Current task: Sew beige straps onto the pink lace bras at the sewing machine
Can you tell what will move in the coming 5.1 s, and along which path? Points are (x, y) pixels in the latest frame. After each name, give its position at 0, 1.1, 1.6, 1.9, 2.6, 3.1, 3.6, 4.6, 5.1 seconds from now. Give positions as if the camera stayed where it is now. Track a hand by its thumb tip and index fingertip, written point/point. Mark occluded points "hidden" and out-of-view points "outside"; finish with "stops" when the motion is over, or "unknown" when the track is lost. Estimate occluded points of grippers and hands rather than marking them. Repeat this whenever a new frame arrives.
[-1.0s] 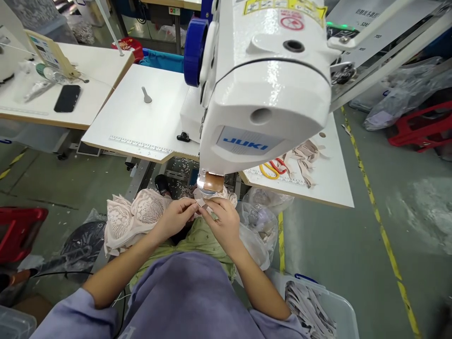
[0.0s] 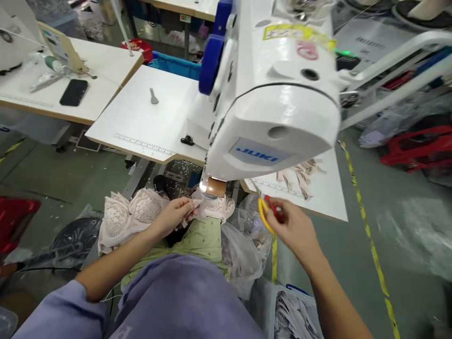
red and yellow scissors: (268, 209) (214, 234) (212, 230) (213, 230) (267, 192) (283, 173) stops
pink lace bra: (212, 206) (209, 206) (208, 204) (208, 204) (206, 207) (209, 210) (211, 221) (198, 190) (199, 190)
left hand: (197, 203)/(195, 215) (197, 204)/(192, 215) (193, 204)/(189, 215) (192, 205)/(189, 216) (193, 201)/(187, 213) (198, 215)/(201, 212) (199, 283)/(213, 210) (209, 212)/(211, 186) (209, 213)/(211, 186)
right hand: (263, 211)/(265, 202) (216, 243)/(217, 227) (212, 235)/(212, 221) (213, 235)/(212, 223) (263, 196)/(267, 189) (222, 209)/(220, 212) (233, 207)/(225, 213) unknown

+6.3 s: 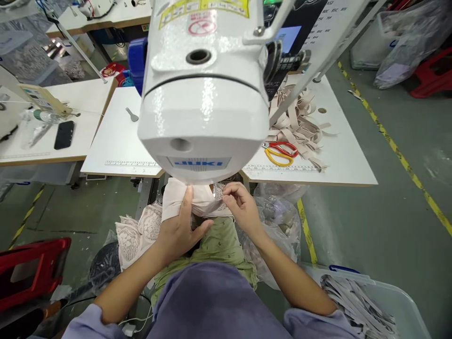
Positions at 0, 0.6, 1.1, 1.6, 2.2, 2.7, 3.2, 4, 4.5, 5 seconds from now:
pink lace bra: (196, 202) (196, 199) (225, 217) (225, 215) (218, 215) (219, 244) (240, 204) (217, 204) (221, 203) (221, 203)
pink lace bra: hidden hidden hidden hidden hidden hidden hidden (142, 238) (138, 247) (251, 269)
left hand: (208, 221)/(189, 187) (206, 219)/(191, 186) (229, 277)/(230, 237) (222, 244)/(229, 227) (206, 244)/(207, 254) unknown
right hand: (224, 195)/(224, 197) (215, 199)/(220, 192) (239, 224)/(238, 233) (230, 240)/(234, 250) (229, 241)/(222, 243) (242, 262)/(229, 261) (303, 205)/(311, 205) (219, 217)/(222, 202) (170, 261)/(167, 235) unknown

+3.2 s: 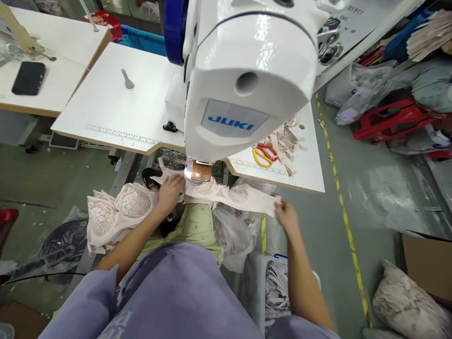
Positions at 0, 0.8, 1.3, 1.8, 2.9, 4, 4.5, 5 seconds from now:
pink lace bra: (220, 194) (199, 192) (203, 191) (203, 191) hidden hidden hidden hidden
pink lace bra: hidden (120, 213) (116, 221) (226, 245) (208, 207) (203, 196) (196, 208) (197, 203)
left hand: (177, 188)/(183, 183) (168, 210)/(168, 205) (121, 230)/(117, 246) (214, 208)/(209, 215) (215, 227)/(208, 232) (192, 183)/(197, 170) (198, 187)/(206, 182) (198, 176)/(205, 173)
right hand: (273, 199)/(277, 201) (200, 204)/(204, 190) (150, 235)/(149, 211) unknown

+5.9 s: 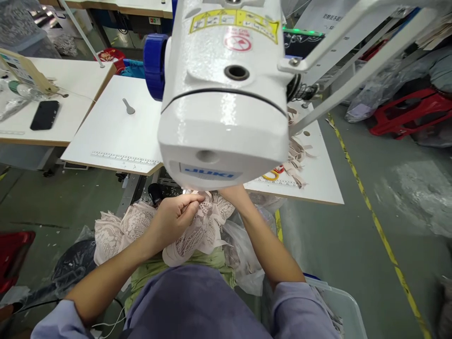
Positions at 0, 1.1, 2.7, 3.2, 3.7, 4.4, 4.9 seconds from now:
pink lace bra: (201, 229) (203, 222) (200, 217) (201, 217) (196, 215) (201, 217) (205, 240)
left hand: (195, 204)/(203, 199) (191, 209)/(197, 203) (187, 202)/(195, 194) (184, 200)/(192, 193) (179, 196)/(178, 194) (185, 196)/(184, 194) (204, 223)/(201, 228)

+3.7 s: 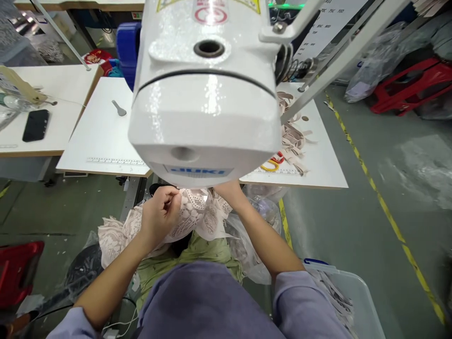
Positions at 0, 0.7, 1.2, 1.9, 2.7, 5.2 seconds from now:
pink lace bra: (197, 214) (202, 215) (208, 238) (229, 277) (207, 227) (244, 241)
left hand: (177, 196)/(177, 194) (183, 195)/(182, 194) (205, 221)/(203, 227) (221, 259)/(232, 263) (181, 231)/(177, 235) (228, 246)/(211, 239)

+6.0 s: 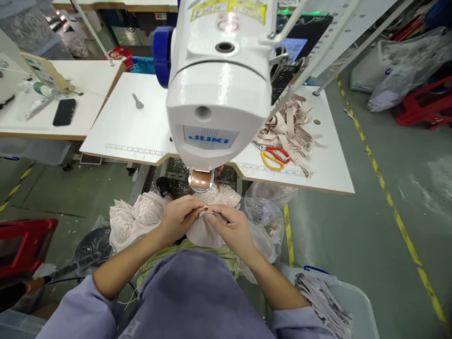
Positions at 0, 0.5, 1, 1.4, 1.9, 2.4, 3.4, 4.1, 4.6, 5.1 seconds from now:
pink lace bra: (211, 218) (209, 217) (210, 215) (210, 217) (207, 211) (205, 207) (212, 198) (216, 197) (216, 196) (212, 196)
left hand: (203, 209)/(208, 208) (203, 210)/(206, 210) (202, 209)/(205, 212) (203, 209)/(208, 209) (196, 190)/(194, 191) (182, 188)/(197, 183) (189, 191)/(199, 182) (189, 190)/(199, 183) (190, 189)/(198, 180) (192, 188)/(185, 185)
right hand: (208, 215)/(204, 216) (210, 206)/(209, 215) (209, 213)/(207, 218) (209, 213)/(207, 217) (205, 188)/(206, 194) (204, 182)/(202, 178) (214, 178)/(218, 185) (215, 176)/(213, 176) (214, 175)/(209, 175) (214, 178)/(215, 167)

